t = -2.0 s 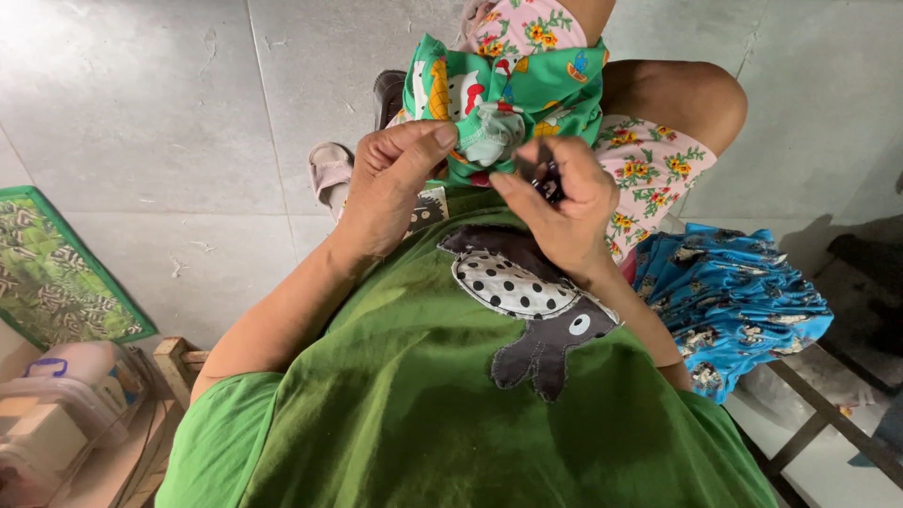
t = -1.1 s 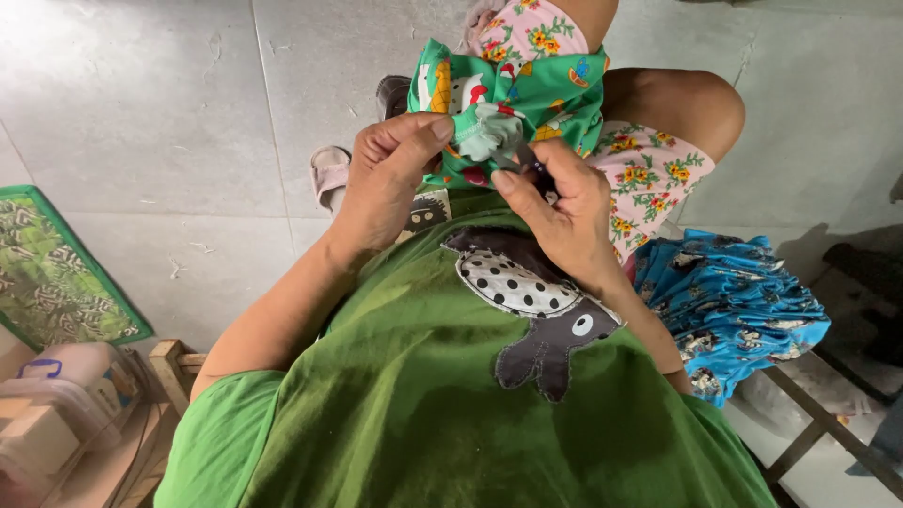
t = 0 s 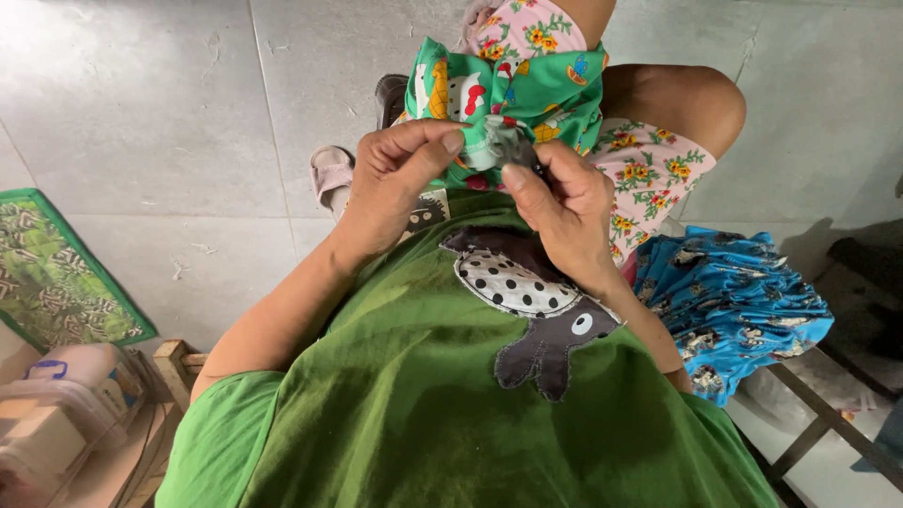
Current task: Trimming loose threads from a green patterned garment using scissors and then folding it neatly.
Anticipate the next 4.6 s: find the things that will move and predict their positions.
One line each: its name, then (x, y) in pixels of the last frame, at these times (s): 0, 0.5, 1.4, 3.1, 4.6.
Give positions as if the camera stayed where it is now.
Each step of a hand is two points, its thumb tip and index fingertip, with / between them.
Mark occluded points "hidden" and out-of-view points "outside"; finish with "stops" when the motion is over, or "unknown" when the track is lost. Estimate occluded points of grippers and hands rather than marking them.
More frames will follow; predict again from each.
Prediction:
green patterned garment: (508, 107) (507, 107) (506, 109) (608, 115) (531, 142)
black thread snips: (526, 155) (510, 168) (510, 168) hidden (715, 124)
left hand: (458, 139)/(474, 131) (460, 141)/(471, 126) (465, 146)/(475, 130) (317, 177)/(320, 149) outside/(439, 14)
right hand: (511, 166)/(511, 186) (492, 181)/(508, 193) (495, 179)/(514, 197) outside (680, 116)/(708, 94)

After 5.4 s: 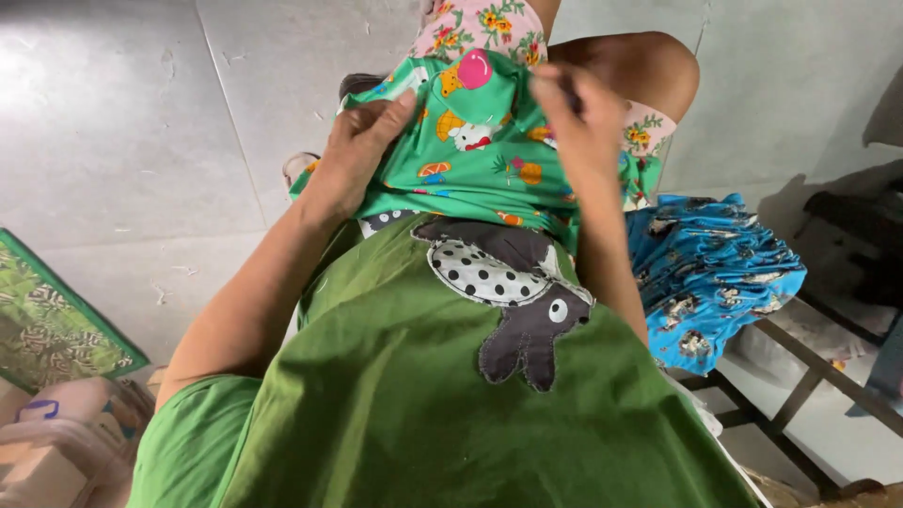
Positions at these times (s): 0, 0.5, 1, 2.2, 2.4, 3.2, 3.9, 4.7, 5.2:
green patterned garment: (473, 148) (465, 153) (476, 156) (456, 145) (457, 140) (446, 147) (442, 138) (448, 130) (451, 128)
black thread snips: (569, 93) (549, 82) (597, 74) (533, 153) (551, 109) (528, 111) (471, 205) (487, 144) (486, 144)
left hand: (411, 99)/(419, 142) (435, 107)/(459, 103) (433, 110)/(444, 111) (397, 71)/(433, 72) (398, 77)/(365, 74) (407, 97)/(400, 90) (414, 121)/(400, 149) (443, 135)/(402, 157) (446, 139)/(402, 163)
right hand: (540, 82)/(535, 72) (506, 118)/(522, 114) (566, 99)/(562, 101) (490, 176)/(505, 180) (507, 116)/(540, 132) (475, 115)/(484, 113) (463, 170)/(449, 169) (470, 151)/(488, 145) (473, 155)/(484, 144)

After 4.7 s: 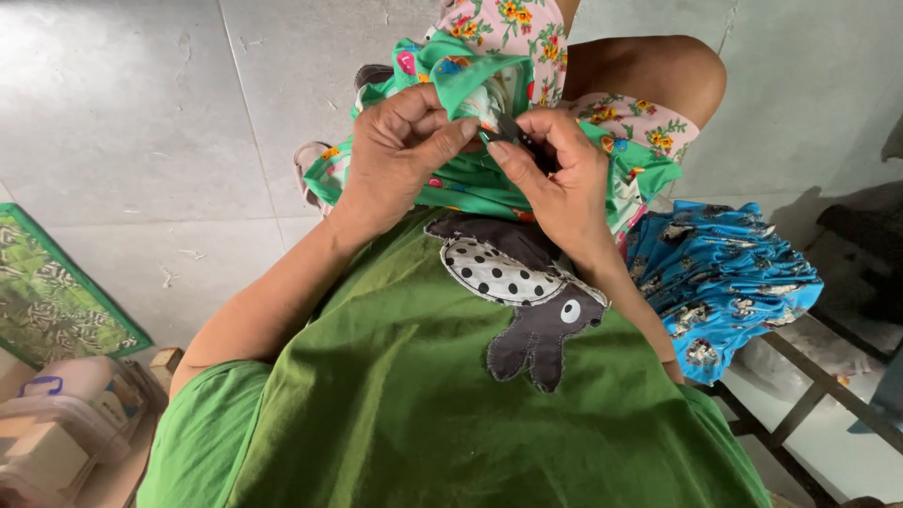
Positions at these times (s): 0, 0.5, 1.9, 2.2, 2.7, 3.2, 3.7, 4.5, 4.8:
green patterned garment: (480, 120) (483, 118) (488, 146) (486, 152) (494, 142) (486, 143) (485, 143) (582, 158) (560, 141)
black thread snips: (516, 137) (516, 137) (588, 110) (564, 155) (631, 107) (532, 136) (523, 139) (725, 207) (712, 229)
left hand: (473, 125)/(430, 146) (477, 129)/(430, 152) (479, 107)/(485, 124) (495, 124)/(504, 136) (478, 111)/(485, 126) (482, 105)/(480, 130) (492, 114)/(483, 141) (563, 26)/(574, 2) (640, 190)/(662, 196)
right hand: (499, 144)/(518, 138) (501, 148)/(513, 137) (541, 104)/(544, 96) (505, 137)/(514, 124) (563, 98)/(597, 62) (506, 151)/(518, 147) (507, 147)/(533, 168) (683, 190)/(703, 193) (679, 225)/(681, 235)

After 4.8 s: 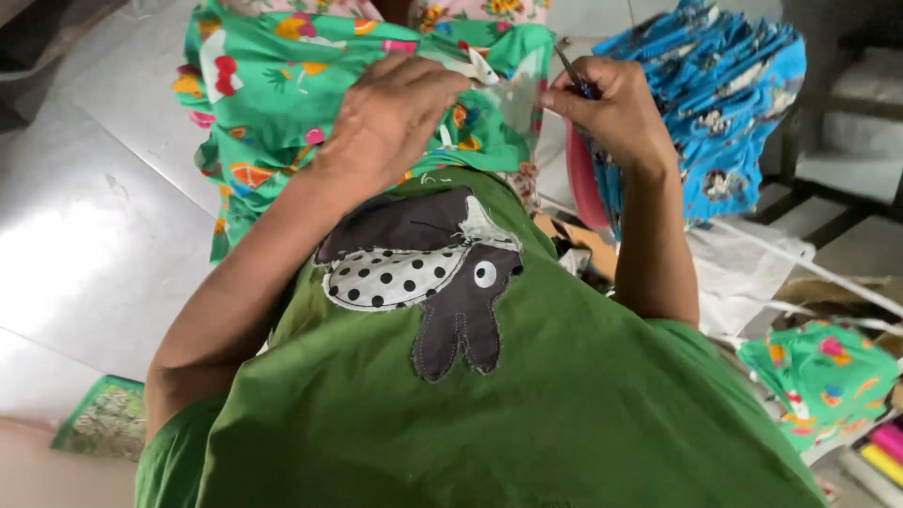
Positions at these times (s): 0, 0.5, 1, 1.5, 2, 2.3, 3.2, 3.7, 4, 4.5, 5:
green patterned garment: (339, 99) (373, 89) (367, 80) (359, 67) (356, 61) (366, 59) stops
black thread snips: (576, 76) (608, 88) (552, 108) (540, 72) (532, 108) (520, 130) (491, 110) (490, 107) (488, 115) stops
left hand: (447, 96)/(467, 88) (487, 126)/(487, 105) (477, 140)/(455, 119) (433, 104)/(435, 111) (436, 92)/(439, 100) (444, 94)/(448, 88) (437, 94)/(444, 82) (439, 93)/(446, 86) (433, 88)/(439, 90) (440, 93)/(444, 84) (447, 92)/(454, 99)
right hand: (540, 94)/(549, 103) (572, 103)/(580, 109) (496, 134)/(506, 80) (506, 90)/(505, 101) (466, 115)/(482, 81) (465, 101)/(469, 93) (468, 125)/(475, 122) (472, 116)/(478, 127) (459, 129)/(472, 127) (465, 120)/(473, 127) (460, 130)/(465, 130)

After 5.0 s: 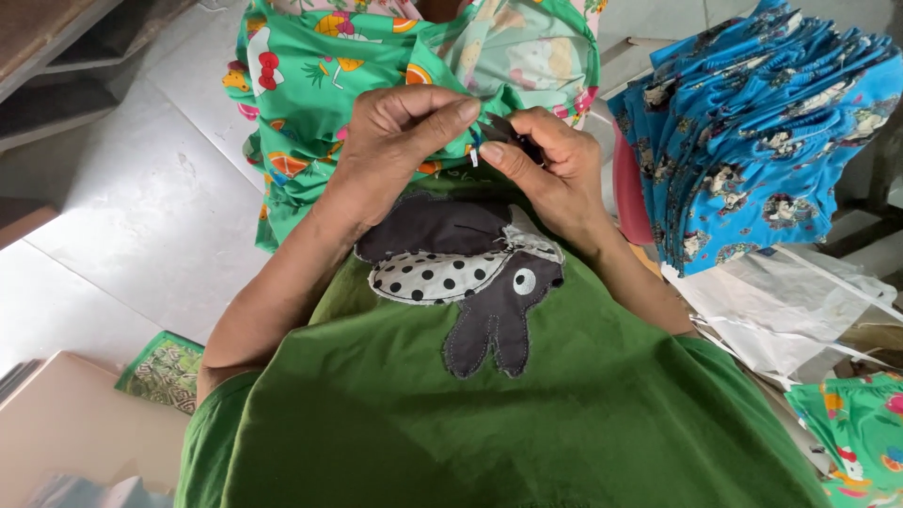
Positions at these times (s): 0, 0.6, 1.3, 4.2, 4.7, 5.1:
green patterned garment: (402, 73) (407, 75) (433, 105) hidden hidden hidden
black thread snips: (511, 135) (546, 116) (670, 140) hidden hidden (660, 56)
left hand: (473, 110)/(482, 117) (480, 120)/(481, 131) (400, 167)/(389, 111) unknown
right hand: (486, 147)/(493, 146) (505, 137)/(529, 122) (605, 165)/(607, 155) unknown

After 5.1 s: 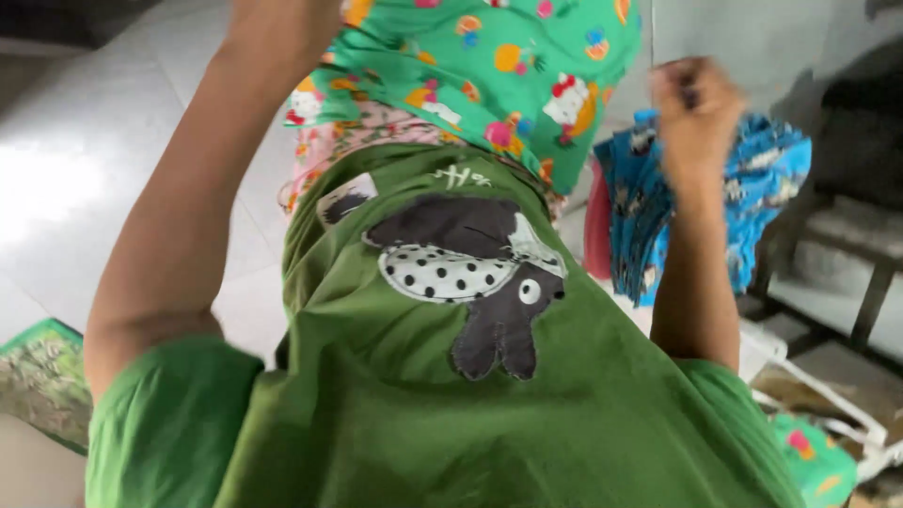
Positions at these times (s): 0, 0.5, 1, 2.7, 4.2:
green patterned garment: hidden (485, 92) (489, 91) outside (488, 2)
black thread snips: (687, 90) (624, 177) (640, 182) outside outside
right hand: (658, 73)/(661, 81) (588, 184)/(603, 192) (614, 182)/(619, 189) outside (454, 9)/outside

